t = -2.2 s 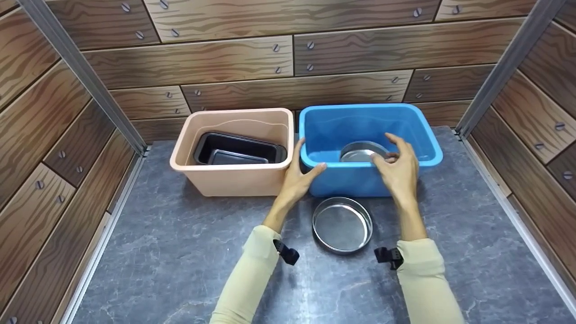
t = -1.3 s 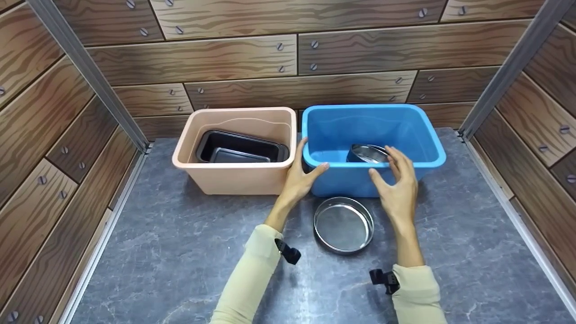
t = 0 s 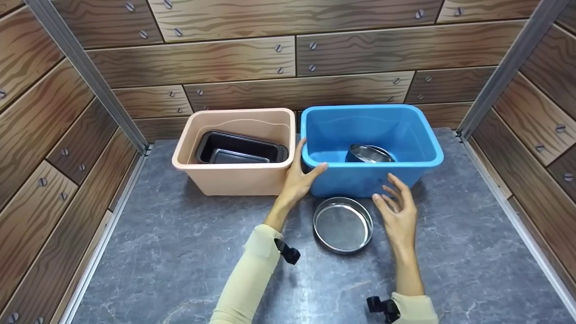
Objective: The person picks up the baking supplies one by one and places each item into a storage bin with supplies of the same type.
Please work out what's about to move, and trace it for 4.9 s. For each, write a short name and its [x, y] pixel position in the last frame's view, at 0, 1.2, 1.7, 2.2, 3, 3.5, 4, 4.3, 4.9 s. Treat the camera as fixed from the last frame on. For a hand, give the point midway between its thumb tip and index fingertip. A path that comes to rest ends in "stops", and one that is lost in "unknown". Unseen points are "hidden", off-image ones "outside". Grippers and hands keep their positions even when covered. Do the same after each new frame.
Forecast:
large round steel sieve: [343, 225] [343, 225] [342, 225] [343, 224] [346, 221] [343, 218] [343, 219] [352, 248] [353, 237]
right hand: [387, 189] [381, 211] [370, 219] [366, 223] [370, 219] [368, 220] [374, 216] [375, 215] [382, 211]

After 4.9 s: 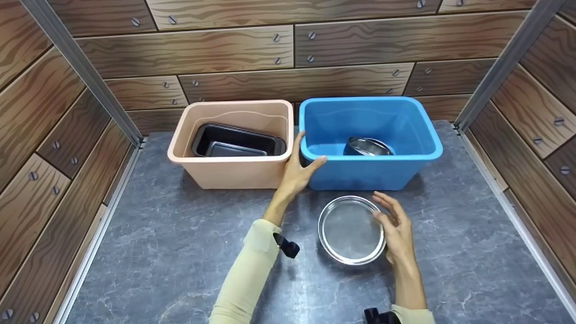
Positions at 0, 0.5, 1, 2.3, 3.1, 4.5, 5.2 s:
large round steel sieve: [352, 230] [353, 220] [354, 196] [369, 147] [371, 133] [370, 129] [374, 145]
right hand: [381, 204] [383, 206] [387, 199] [399, 160] [394, 144] [390, 138] [388, 145]

